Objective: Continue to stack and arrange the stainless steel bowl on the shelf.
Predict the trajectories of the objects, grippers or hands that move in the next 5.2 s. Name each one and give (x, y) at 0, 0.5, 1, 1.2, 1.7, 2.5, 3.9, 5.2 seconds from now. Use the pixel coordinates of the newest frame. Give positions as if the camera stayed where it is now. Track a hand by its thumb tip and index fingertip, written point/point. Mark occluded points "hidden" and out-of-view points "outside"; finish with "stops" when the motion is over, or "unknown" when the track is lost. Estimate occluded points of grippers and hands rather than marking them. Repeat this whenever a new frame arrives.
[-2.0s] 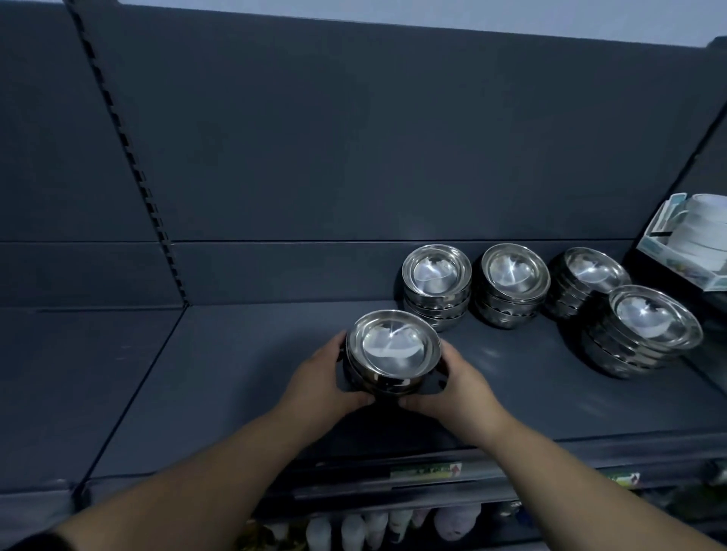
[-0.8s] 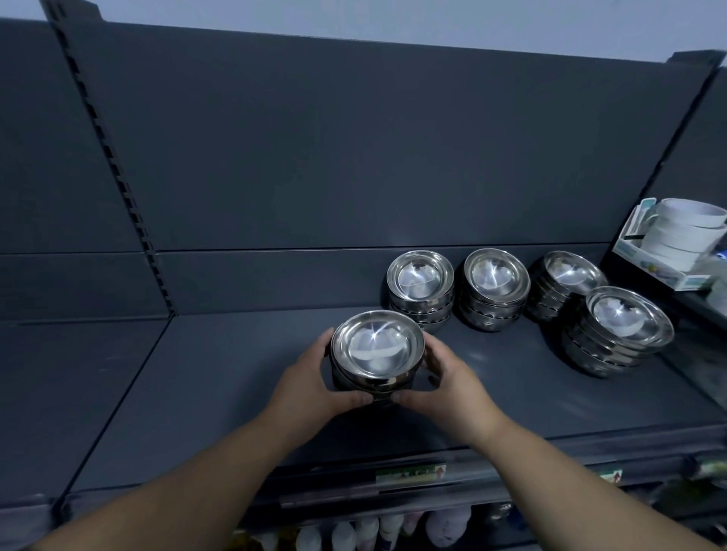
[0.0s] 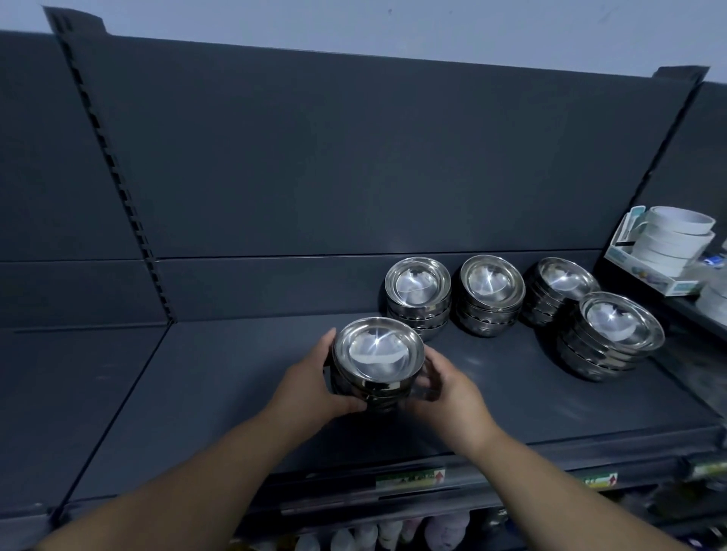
stack of steel bowls: (377, 360) (378, 361) (376, 356) (376, 359) (374, 361) (373, 359) (347, 368) (193, 394)
left hand: (366, 409)/(336, 326) (375, 403)/(340, 325) (376, 401)/(351, 338) (376, 406)/(349, 336) (380, 396)/(344, 316) (382, 399)/(344, 315) (332, 433)/(312, 365) (104, 476)/(89, 387)
right hand: (404, 409)/(404, 350) (394, 407)/(408, 339) (402, 401)/(414, 332) (396, 404)/(411, 334) (395, 384)/(413, 333) (400, 396)/(415, 333) (364, 438)/(374, 370) (151, 474)/(182, 404)

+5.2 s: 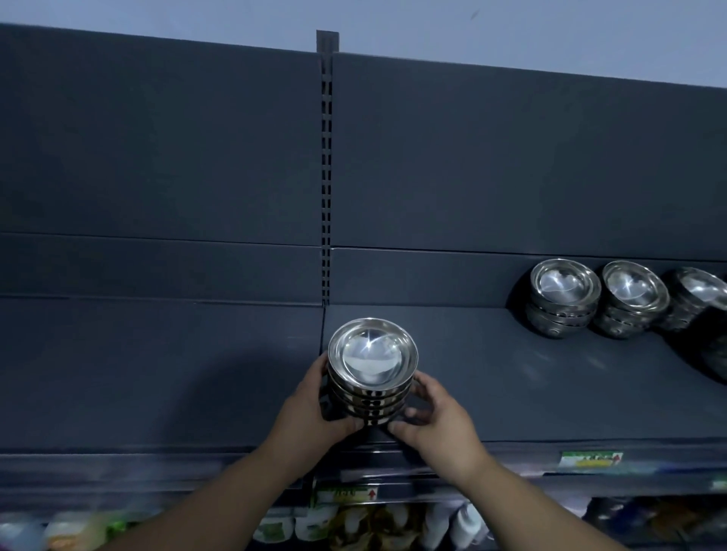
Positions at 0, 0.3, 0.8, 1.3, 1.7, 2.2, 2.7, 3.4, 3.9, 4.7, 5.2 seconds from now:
stack of steel bowls: (562, 296) (562, 296) (562, 296) (562, 296) (562, 296) (562, 296) (562, 296) (562, 296) (562, 296) (563, 326) (501, 349)
left hand: (365, 423)/(339, 350) (369, 423)/(341, 348) (373, 423)/(351, 352) (383, 410)/(359, 343) (374, 413)/(357, 345) (392, 395)/(351, 320) (601, 494)/(565, 409) (676, 437)/(625, 383) (569, 337)/(531, 296) (596, 375)/(535, 334) (515, 404)/(474, 354)
right hand: (388, 427)/(402, 372) (391, 427)/(410, 373) (400, 423)/(415, 373) (392, 414)/(419, 359) (394, 415)/(418, 362) (419, 425)/(444, 376) (681, 534)/(685, 470) outside (596, 350)/(599, 317) (583, 373)/(576, 327) (528, 400)/(523, 351)

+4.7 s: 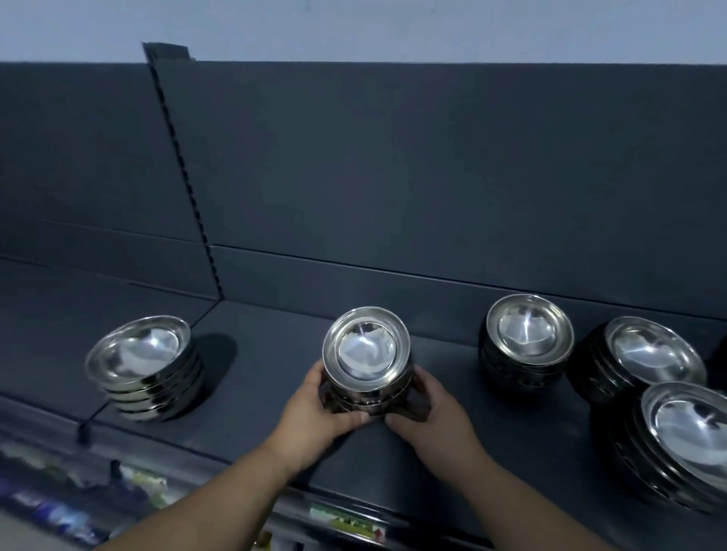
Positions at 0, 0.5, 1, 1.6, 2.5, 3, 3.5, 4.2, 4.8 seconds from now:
stack of steel bowls: (367, 359) (277, 369) (277, 372) (283, 374) (274, 374) (273, 369) (279, 379) (284, 379) (289, 379)
left hand: (371, 425)/(345, 364) (267, 433)/(261, 370) (266, 433)/(265, 374) (261, 434)/(258, 360) (260, 428)/(250, 335) (260, 413)/(251, 328) (258, 417)/(248, 337) (260, 423)/(258, 359) (264, 425)/(262, 363)
right hand: (388, 421)/(403, 365) (290, 433)/(312, 378) (271, 433)/(327, 365) (274, 433)/(320, 368) (273, 423)/(307, 355) (282, 374)/(318, 337) (298, 376)/(325, 357) (308, 395)/(316, 378) (293, 434)/(323, 382)

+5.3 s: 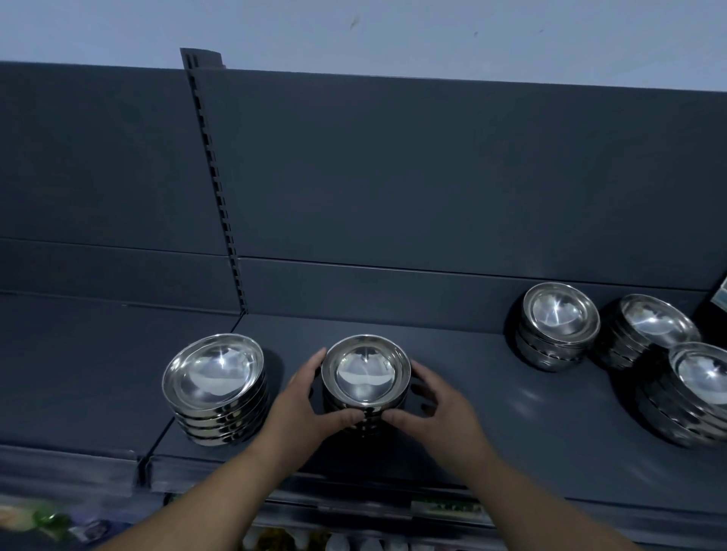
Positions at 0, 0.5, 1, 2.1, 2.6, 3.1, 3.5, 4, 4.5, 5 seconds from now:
stack of steel bowls: (366, 382) (364, 386) (361, 397) (346, 392) stops
stack of steel bowls: (557, 325) (557, 325) (557, 325) (557, 325) (557, 325) (557, 325) (557, 323) (548, 336) (507, 390) (483, 393)
left hand: (364, 418)/(327, 346) (362, 461)/(330, 377) (351, 456)/(326, 382) (374, 534)/(346, 462) outside (560, 414)/(518, 372) (538, 369)/(516, 321) (545, 391)/(524, 341) (512, 460)/(477, 397) (487, 457)/(458, 393)
right hand: (379, 418)/(402, 360) (388, 444)/(401, 374) (383, 463)/(395, 389) outside/(504, 491) outside (644, 466)/(647, 424) (565, 374)/(585, 337) (560, 386)/(571, 340) (529, 449)/(526, 395) (501, 454)/(516, 397)

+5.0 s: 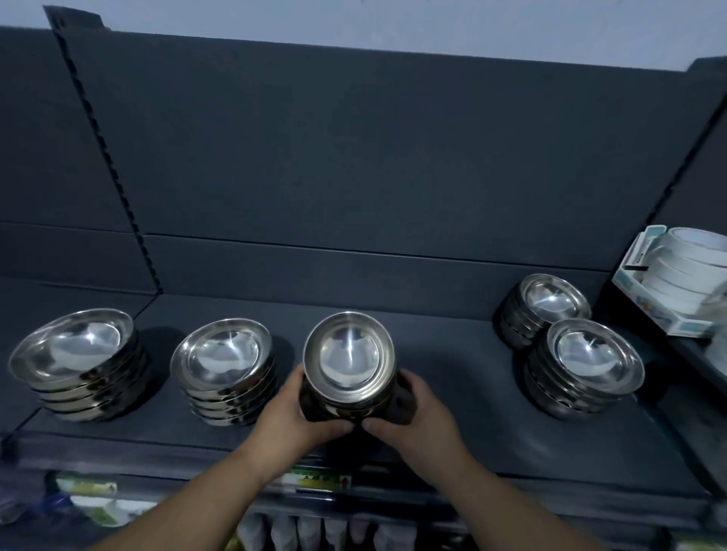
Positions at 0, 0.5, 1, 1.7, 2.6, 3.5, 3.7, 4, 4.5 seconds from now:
stack of steel bowls: (349, 366) (349, 365) (349, 365) (351, 368) (353, 367) (354, 376) stops
left hand: (349, 428)/(328, 366) (347, 424)/(323, 350) (348, 407)/(318, 330) (348, 402)/(311, 326) (351, 409)/(322, 327) (345, 437)/(320, 364) (343, 440)/(322, 367) (337, 441)/(317, 372) (416, 550)/(383, 467)
right hand: (364, 425)/(390, 370) (359, 426)/(387, 359) (357, 408)/(390, 351) (359, 416)/(399, 346) (363, 415)/(389, 351) (355, 439)/(383, 380) (353, 441)/(383, 380) (367, 448)/(389, 393) outside/(516, 498)

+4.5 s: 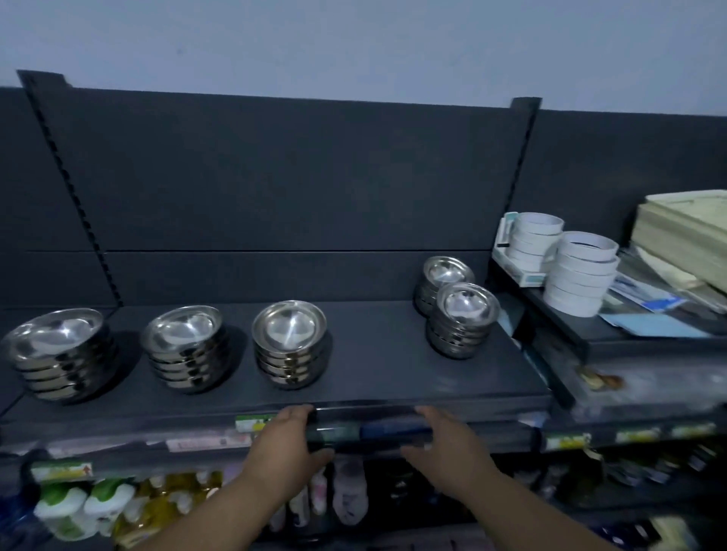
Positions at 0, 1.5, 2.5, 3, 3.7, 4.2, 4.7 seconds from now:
stack of steel bowls: (461, 319) (464, 314) (393, 329) (391, 326) (394, 325) (395, 325) (390, 330)
left hand: (337, 443)/(314, 396) (452, 357)/(434, 328) (395, 378)/(364, 332) (392, 376)/(372, 323) (395, 363)/(371, 310) (396, 354)/(359, 304) (403, 379)/(357, 336)
right hand: (398, 444)/(412, 405) (474, 355)/(481, 316) (403, 373)/(411, 330) (402, 370)/(412, 318) (403, 361)/(410, 313) (405, 352)/(412, 311) (410, 379)/(412, 326)

